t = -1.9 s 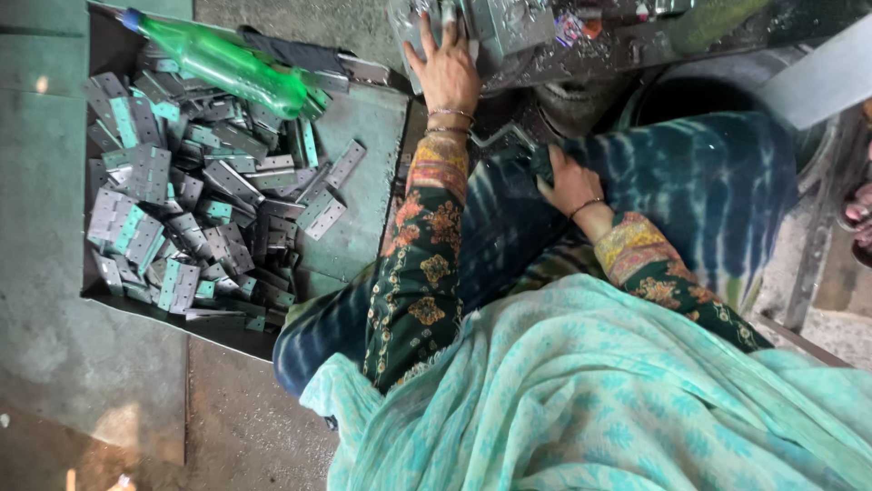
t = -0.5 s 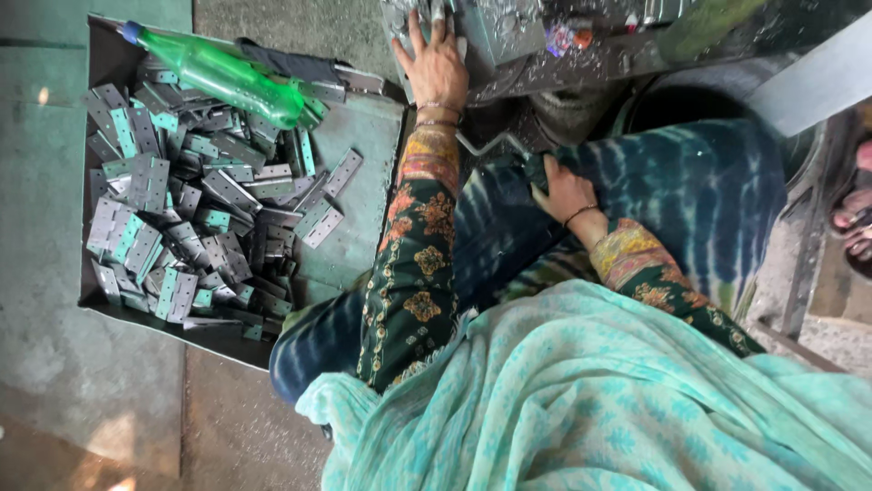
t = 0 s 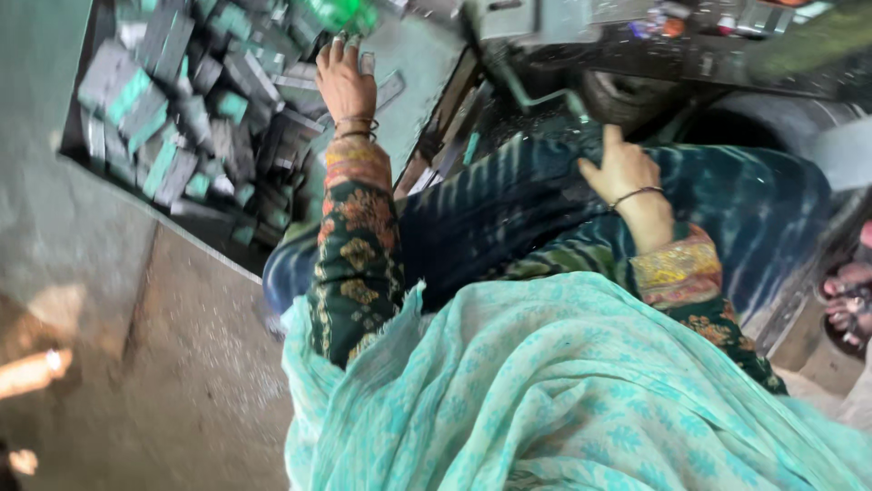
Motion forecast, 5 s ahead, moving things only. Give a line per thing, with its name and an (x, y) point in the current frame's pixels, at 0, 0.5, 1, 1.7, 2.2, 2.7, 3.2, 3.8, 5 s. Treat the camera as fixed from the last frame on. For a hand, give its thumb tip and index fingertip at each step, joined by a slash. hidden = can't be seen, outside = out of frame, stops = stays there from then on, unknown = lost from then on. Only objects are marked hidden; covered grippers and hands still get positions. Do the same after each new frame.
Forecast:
steel butt hinge: (387, 90) (381, 81) (392, 97) (385, 96) (438, 17) outside outside outside outside
bent metal lever with padded grip: (579, 109) (569, 107) (571, 109) (572, 108) (575, 108) (579, 111) (575, 126) stops
left hand: (367, 58)/(356, 39) (383, 101)/(385, 77) (392, 105)/(396, 76) (374, 94)/(359, 65) (438, 25)/outside (557, 49)/(546, 8) (557, 23)/outside (535, 12)/outside outside
right hand: (580, 163)/(612, 131) (578, 161)/(608, 122) (577, 162)/(608, 125) (577, 163)/(608, 127) (574, 164)/(603, 133) (579, 165)/(607, 136) (571, 169)/(598, 145) (571, 171)/(599, 140) (568, 163)/(596, 137)

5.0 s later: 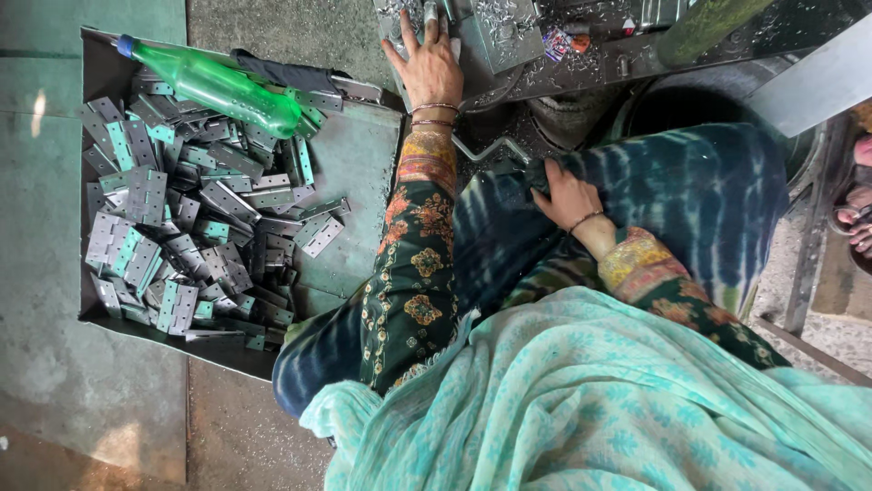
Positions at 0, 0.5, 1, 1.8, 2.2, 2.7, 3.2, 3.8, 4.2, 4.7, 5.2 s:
steel butt hinge: (443, 14) (446, 2) (459, 64) (481, 56) (460, 57) (457, 34) (468, 54) (462, 40) (465, 34) (460, 27) (458, 13)
left hand: (451, 43)/(438, 22) (450, 55)/(441, 33) (458, 109)/(452, 87) (442, 68)/(415, 38) (477, 105)/(457, 80) (474, 72)/(456, 48) (462, 101)/(464, 75) (463, 84)/(458, 63) (460, 81)/(463, 57) (459, 66)/(456, 43) (454, 53)/(451, 35)
right hand: (532, 190)/(549, 159) (533, 186)/(552, 162) (530, 187)/(549, 150) (510, 63)/(524, 45) (489, 114)/(478, 85) (540, 191)/(549, 138) (540, 194)/(550, 141) (541, 193)/(552, 148) (540, 195)/(554, 153) stops

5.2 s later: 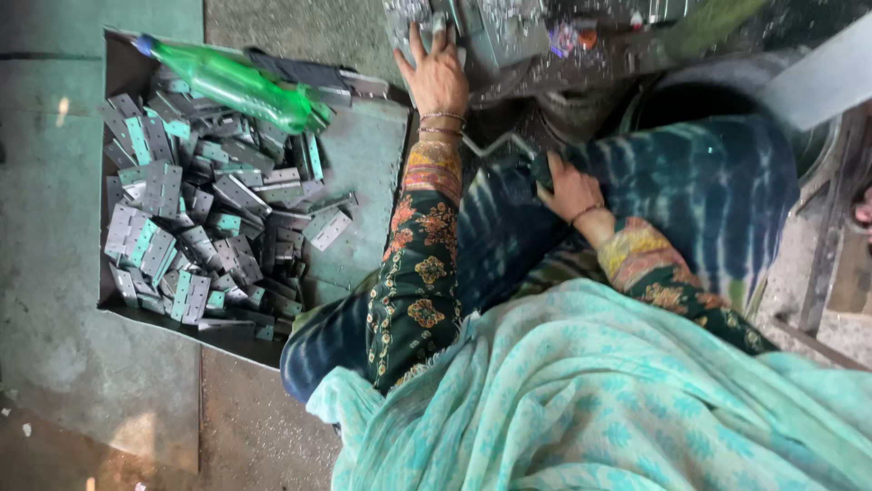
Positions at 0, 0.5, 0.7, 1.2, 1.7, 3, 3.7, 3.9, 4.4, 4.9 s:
steel butt hinge: (331, 203) (331, 203) (331, 203) (316, 202) (304, 201) (359, 136) (456, 131) (463, 129) (454, 127) (430, 78)
bent metal lever with padded grip: (526, 150) (525, 152) (525, 156) (508, 155) (501, 145) (498, 150) hidden hidden hidden hidden
left hand: (453, 56)/(450, 38) (449, 55)/(445, 35) (459, 48)/(447, 26) (308, 168)/(297, 155) (328, 196)/(330, 184) (363, 138)/(342, 109) (457, 133)/(435, 108) (455, 133)/(438, 110) (445, 126)/(416, 102) (458, 107)/(443, 91)
right hand: (537, 194)/(550, 157) (537, 191)/(551, 153) (536, 188)/(550, 154) (528, 198)/(548, 163) (529, 189)/(544, 146) (506, 186)/(517, 136) (490, 157)/(487, 138) (501, 148)/(484, 144) (497, 138)/(480, 137) (503, 149)/(501, 123)

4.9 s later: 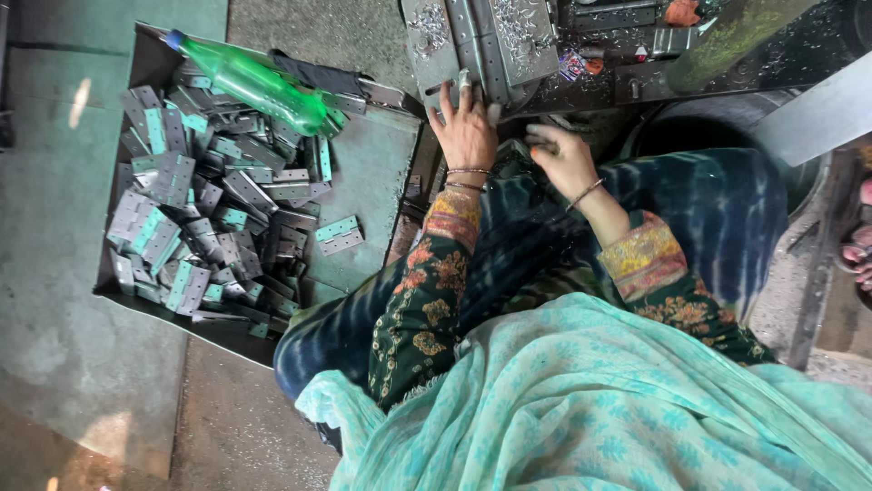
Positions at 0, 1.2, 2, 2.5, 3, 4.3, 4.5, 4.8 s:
steel butt hinge: (477, 71) (485, 50) (475, 34) (474, 27) (473, 20) (514, 71) (493, 75) (482, 67)
left hand: (492, 106)/(478, 90) (481, 80)/(480, 64) (474, 62)/(472, 43) (465, 43)/(465, 29) (470, 63)/(463, 49) (456, 83)/(447, 60) (465, 101)/(458, 76) (497, 100)/(479, 86)
right hand: (533, 150)/(531, 125) (546, 203)/(560, 166) (544, 199)/(560, 164) (540, 200)/(555, 165) (541, 195)/(558, 156) (536, 83)/(540, 72) (516, 112)/(508, 100) (521, 130)/(517, 102)

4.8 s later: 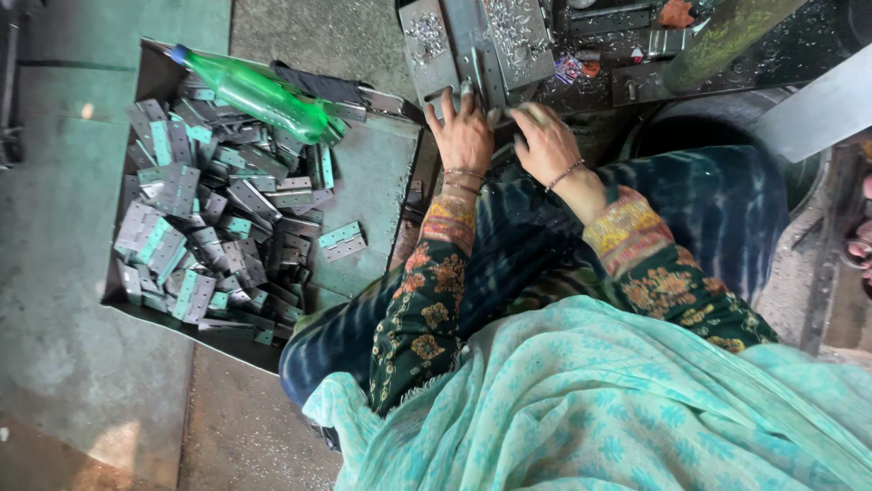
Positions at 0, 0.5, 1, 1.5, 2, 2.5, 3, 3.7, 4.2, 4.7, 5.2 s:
steel butt hinge: (478, 79) (480, 62) (475, 64) (480, 55) (481, 55) (478, 43) (470, 29) hidden hidden hidden hidden
left hand: (493, 111)/(476, 97) (486, 97)/(480, 96) (484, 99)/(474, 92) (480, 100)/(479, 89) (478, 88)/(477, 73) (471, 68)/(469, 55) (467, 54)/(461, 41) (345, 229)/(341, 213) (359, 230)/(346, 206) (369, 223)/(343, 198) (359, 211)/(344, 191)
right hand: (517, 139)/(513, 112) (547, 208)/(561, 167) (546, 203)/(560, 170) (549, 206)/(565, 174) (551, 208)/(566, 166) (547, 205)/(562, 168) (547, 209)/(561, 173) (551, 204)/(564, 165) (548, 202)/(561, 160) stops

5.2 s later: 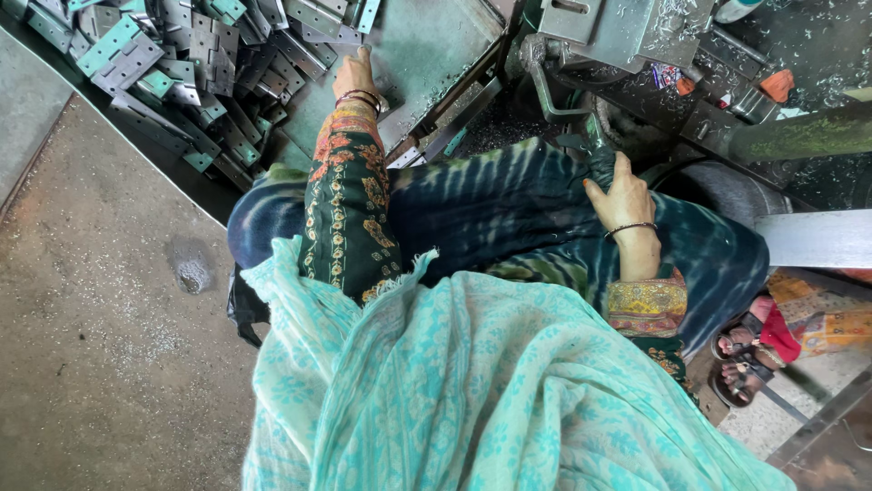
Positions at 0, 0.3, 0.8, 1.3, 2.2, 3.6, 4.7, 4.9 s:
steel butt hinge: (363, 85) (359, 83) (352, 79) (371, 90) (547, 83) (774, 235) (800, 154) (771, 152)
left hand: (367, 82)/(363, 48) (366, 71)/(354, 45) (348, 82)/(329, 70) (351, 71)/(336, 70) (509, 90)/(503, 45) (641, 171)/(646, 143) outside outside
right hand: (587, 184)/(620, 152) (583, 185)/(619, 153) (584, 182)/(616, 151) (578, 181)/(613, 149) (578, 167)/(596, 140) (731, 240)/(715, 228) (763, 179)/(747, 166) (742, 175)/(725, 164)

